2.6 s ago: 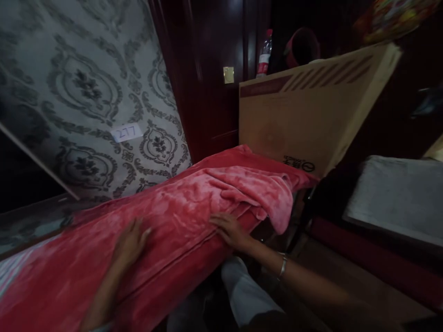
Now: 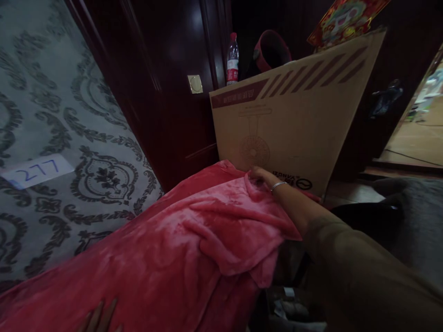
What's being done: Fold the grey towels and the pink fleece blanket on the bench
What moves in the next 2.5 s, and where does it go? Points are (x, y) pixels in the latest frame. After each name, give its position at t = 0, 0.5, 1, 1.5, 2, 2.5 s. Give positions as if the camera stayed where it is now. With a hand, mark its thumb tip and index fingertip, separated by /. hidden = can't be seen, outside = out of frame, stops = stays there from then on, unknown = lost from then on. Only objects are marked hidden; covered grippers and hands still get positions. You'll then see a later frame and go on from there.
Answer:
pink fleece blanket: hidden (167, 271) (164, 272) (144, 285) (141, 294) (131, 300)

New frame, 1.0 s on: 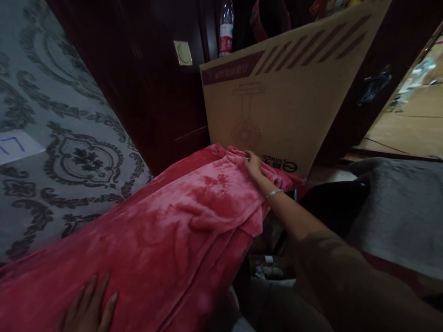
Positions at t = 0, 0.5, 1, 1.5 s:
pink fleece blanket: (156, 249) (136, 261) (133, 268) (123, 274)
left hand: (112, 301)/(109, 273) (138, 301)/(140, 280) (184, 289)/(184, 276) (176, 297)/(181, 285)
right hand: (245, 158)/(243, 150) (262, 219)/(260, 216) (238, 228)/(238, 216) (246, 210)/(252, 216)

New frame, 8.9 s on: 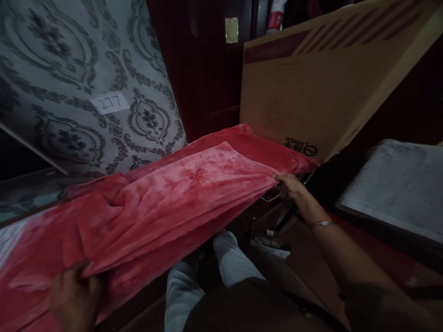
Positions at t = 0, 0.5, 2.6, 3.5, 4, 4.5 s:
pink fleece blanket: (149, 212) (149, 213) (87, 178) (159, 201) (168, 196) (181, 188)
left hand: (97, 271)/(96, 261) (112, 266)/(106, 259) outside (126, 254)/(135, 240) (174, 173)/(176, 168) (189, 152)/(187, 157)
right hand: (266, 177)/(275, 178) (271, 186)/(277, 185) (254, 110)/(252, 105) (256, 167)/(254, 166) stops

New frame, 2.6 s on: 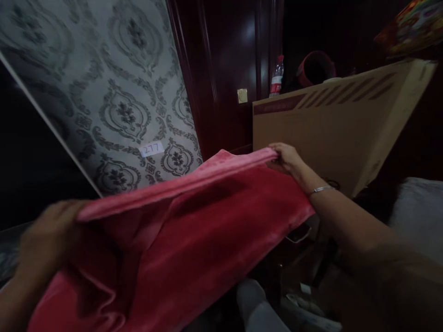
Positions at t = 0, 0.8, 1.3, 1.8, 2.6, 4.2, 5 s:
pink fleece blanket: (142, 210) (186, 235) (193, 230) (204, 221) (226, 222) (202, 229) (190, 232)
left hand: (81, 219)/(88, 209) (151, 293)/(160, 278) (199, 206)/(200, 201) (211, 185)/(209, 189) (230, 175)/(225, 179) (189, 201)/(186, 199) (209, 254)/(215, 244)
right hand: (271, 151)/(269, 147) (279, 201)/(276, 200) stops

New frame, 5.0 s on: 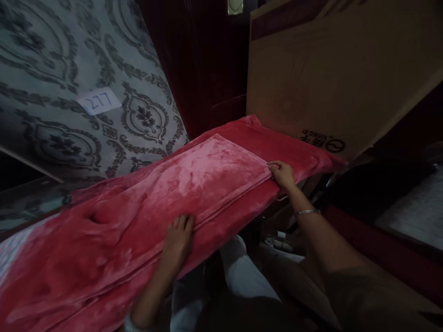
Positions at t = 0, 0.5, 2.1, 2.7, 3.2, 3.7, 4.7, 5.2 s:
pink fleece blanket: (163, 207) (155, 211) (163, 217) (48, 139) (152, 213) (164, 214) (173, 216) (173, 218)
left hand: (185, 228)/(193, 217) (169, 237)/(178, 223) outside/(7, 301) unknown

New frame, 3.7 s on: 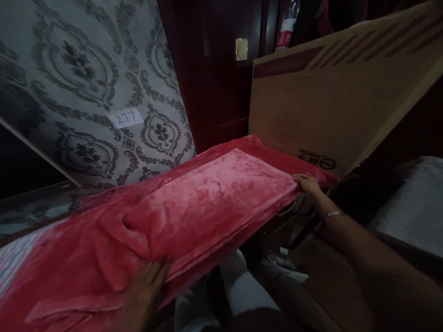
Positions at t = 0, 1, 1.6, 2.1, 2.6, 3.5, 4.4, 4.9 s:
pink fleece blanket: (180, 217) (186, 220) (184, 224) (187, 229) (189, 223) (181, 213) stops
left hand: (150, 279)/(170, 261) (164, 293)/(175, 274) (150, 194)/(153, 190) (146, 200)/(145, 203) (141, 197)/(145, 198) (209, 231)/(209, 212) (209, 235)/(208, 215) (206, 240)/(207, 218)
right hand: (292, 175)/(291, 176) (237, 195)/(234, 184) (236, 202)/(232, 191) (237, 202)/(233, 191) (236, 202)/(232, 190) (236, 200)/(234, 188) (234, 197)/(232, 186) (246, 176)/(245, 168)

